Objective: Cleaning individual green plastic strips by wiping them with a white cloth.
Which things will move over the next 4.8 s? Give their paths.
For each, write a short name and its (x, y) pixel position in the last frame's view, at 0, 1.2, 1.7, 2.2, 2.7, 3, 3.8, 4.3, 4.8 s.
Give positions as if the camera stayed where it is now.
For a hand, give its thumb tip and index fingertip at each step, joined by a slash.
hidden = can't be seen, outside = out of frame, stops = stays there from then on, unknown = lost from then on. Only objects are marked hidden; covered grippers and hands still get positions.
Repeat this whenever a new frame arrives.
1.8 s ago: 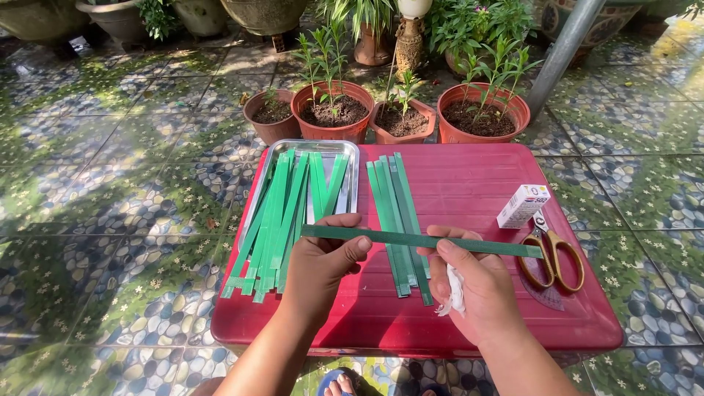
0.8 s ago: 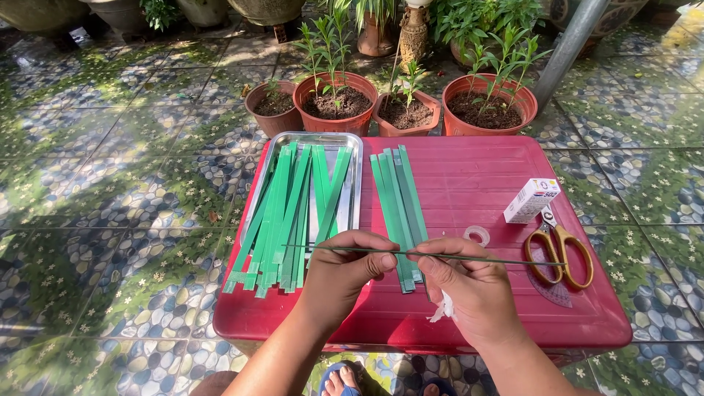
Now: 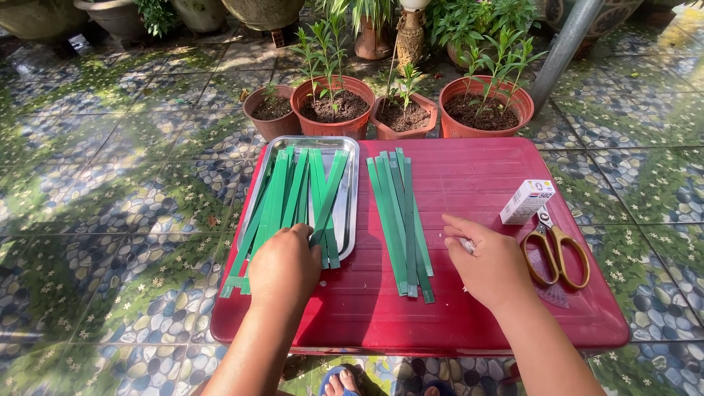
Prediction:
white cloth: (466, 245) (442, 271) (453, 259) (506, 270) (450, 296) (523, 267) (452, 298) (489, 282) (445, 299)
green plastic strip: (326, 204) (392, 193) (472, 237) (474, 269) (502, 250) (483, 266) (501, 257) (496, 266) (497, 256)
left hand: (314, 254)/(306, 239) (339, 242)/(353, 248) (398, 285)/(414, 290) (390, 281)/(379, 309) (414, 287)/(397, 315) (396, 277)/(376, 305) (420, 297)/(392, 316) (415, 295)/(383, 310) (414, 291)/(411, 334)
right hand: (448, 247)/(437, 221) (439, 249)/(426, 232) (502, 219)/(449, 220) (522, 212)/(535, 247) (454, 242)/(470, 270) (551, 211)/(556, 247) (462, 244)/(476, 272) (504, 228)/(522, 259) (452, 242)/(459, 271)

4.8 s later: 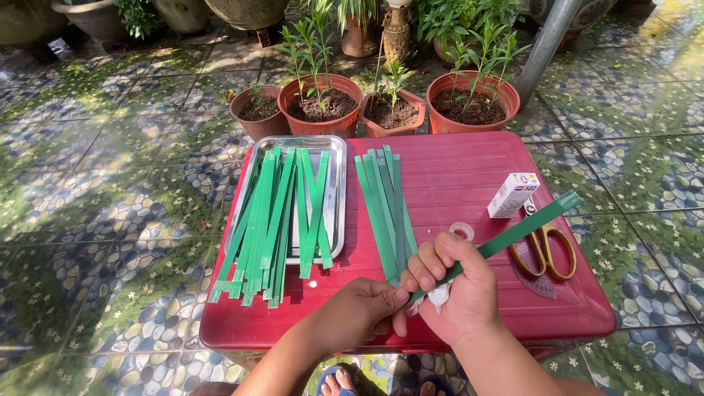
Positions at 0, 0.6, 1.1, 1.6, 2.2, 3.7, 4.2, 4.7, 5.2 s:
white cloth: (437, 295) (437, 295) (438, 297) (471, 280) (454, 288) (415, 274) (452, 285) (468, 279) (449, 291)
green plastic strip: (486, 251) (481, 255) (483, 257) (480, 261) (486, 255) (439, 261) (475, 258) (483, 257) (483, 256)
left hand: (406, 288)/(404, 332) (401, 287)/(385, 324) (401, 287)/(384, 326) (398, 286)/(381, 324) (407, 287)/(391, 326) (378, 249)/(386, 255) (400, 281)/(409, 281) (408, 294)/(400, 318) (406, 293)/(403, 316)
right hand: (442, 237)/(450, 266) (444, 238)/(462, 274) (445, 238)/(464, 276) (485, 225)/(502, 259) (463, 230)/(480, 264) (418, 241)/(419, 229) (465, 213)/(470, 256) (479, 216)/(495, 252) (457, 228)/(471, 262)

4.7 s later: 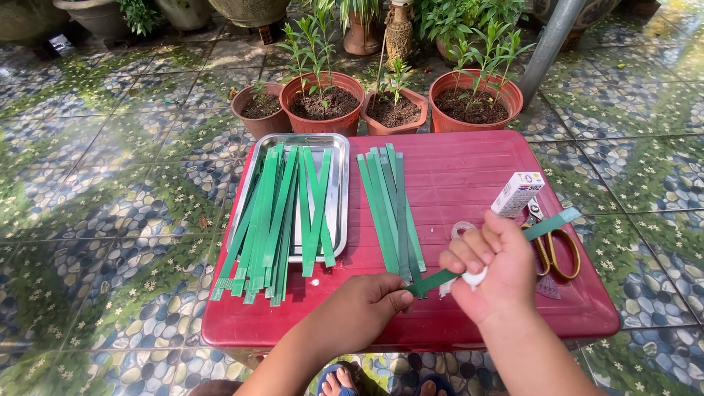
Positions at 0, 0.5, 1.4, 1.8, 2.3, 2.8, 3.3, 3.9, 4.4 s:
white cloth: (471, 277) (451, 289) (505, 264) (436, 293) (498, 254) (472, 273) (438, 292) stops
left hand: (410, 293)/(402, 316) (408, 291)/(405, 314) (406, 287)/(397, 311) (407, 288)/(391, 310) (408, 283)/(408, 290) (408, 286)/(411, 306) stops
right hand: (483, 214)/(499, 251) (460, 226)/(474, 261) (525, 207)/(538, 243) (440, 234)/(461, 269) (526, 203)/(521, 227) (485, 207)/(497, 246) (445, 232)/(462, 271) (441, 231)/(459, 269) (446, 234)/(463, 271)

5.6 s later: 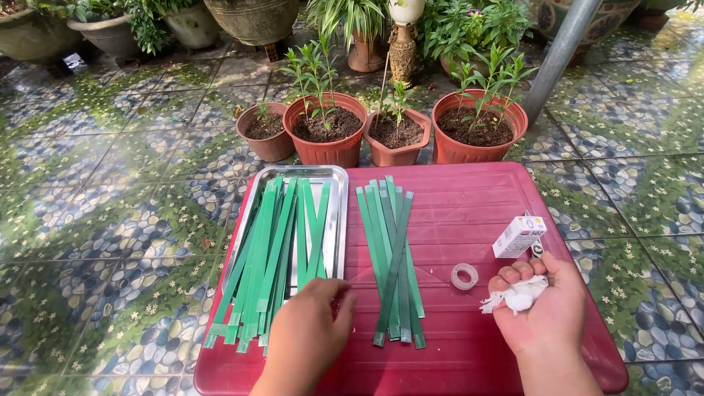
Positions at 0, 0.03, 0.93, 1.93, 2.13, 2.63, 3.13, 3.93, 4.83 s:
white cloth: (519, 295) (518, 295) (476, 303) (451, 330) (466, 328) (457, 337) (492, 323) (439, 344) (522, 317)
green plastic strip: (316, 251) (316, 251) (315, 223) (474, 300) (476, 310) (475, 314) (477, 314) (467, 315) (475, 316)
left hand: (351, 297)/(345, 286) (344, 292)/(334, 284) (291, 271)/(295, 253) (398, 338)/(411, 334) (397, 341)/(410, 343) (393, 335)/(401, 339) (392, 333)/(403, 336) (404, 350)/(401, 340) (395, 337)/(398, 369)
right hand: (537, 257)/(539, 272) (535, 257)/(538, 272) (489, 263)/(485, 274) (466, 258)/(469, 296) (478, 261)/(491, 305) (473, 275)/(484, 311) (512, 264)/(522, 301) (451, 285)/(464, 316) (553, 257)/(555, 293)

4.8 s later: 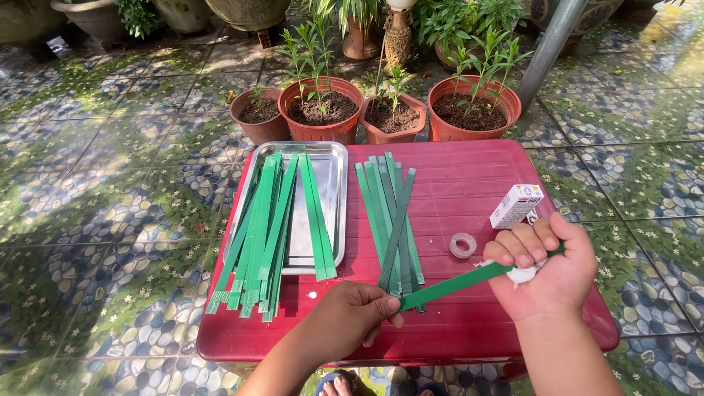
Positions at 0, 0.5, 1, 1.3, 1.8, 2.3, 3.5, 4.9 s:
white cloth: (520, 274) (503, 278) (488, 283) (475, 291) (510, 272) (444, 306) (421, 277) (437, 304)
green plastic strip: (475, 276) (469, 276) (475, 274) (478, 275) (471, 277) (395, 237) (455, 271) (494, 267)
left hand: (398, 298)/(401, 328) (396, 300)/(398, 329) (396, 298)/(399, 328) (399, 300)/(402, 332) (402, 301)/(405, 329) (404, 301)/(396, 313) (401, 281)/(410, 300) (398, 296)/(398, 312)
right hand: (550, 215)/(552, 249) (522, 223)/(532, 254) (502, 227)/(512, 257) (487, 232)/(498, 261) (543, 210)/(530, 238) (419, 254)/(404, 262) (419, 249)/(416, 236) (449, 244)/(460, 283)

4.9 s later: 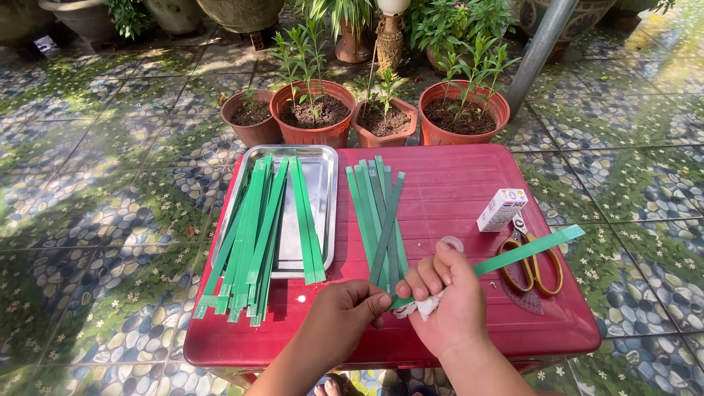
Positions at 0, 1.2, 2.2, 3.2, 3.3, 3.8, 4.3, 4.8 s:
white cloth: (425, 306) (417, 309) (476, 280) (416, 308) (434, 298) (427, 300) (491, 266) (490, 266)
green plastic strip: (481, 268) (478, 270) (472, 272) (474, 274) (473, 272) (475, 270) (436, 220) (376, 230)
left hand: (387, 297)/(387, 314) (386, 298)/(388, 312) (385, 294)/(386, 310) (391, 300)/(387, 318) (388, 297)/(381, 315) (388, 296)/(383, 313) (355, 264)/(357, 291) (376, 290)/(358, 256)
right hand: (437, 246)/(447, 284) (424, 251)/(435, 286) (495, 217)/(496, 255) (427, 246)/(432, 286) (448, 236)/(455, 274) (442, 238)/(444, 273) (540, 211)/(501, 230) (497, 225)/(494, 229)

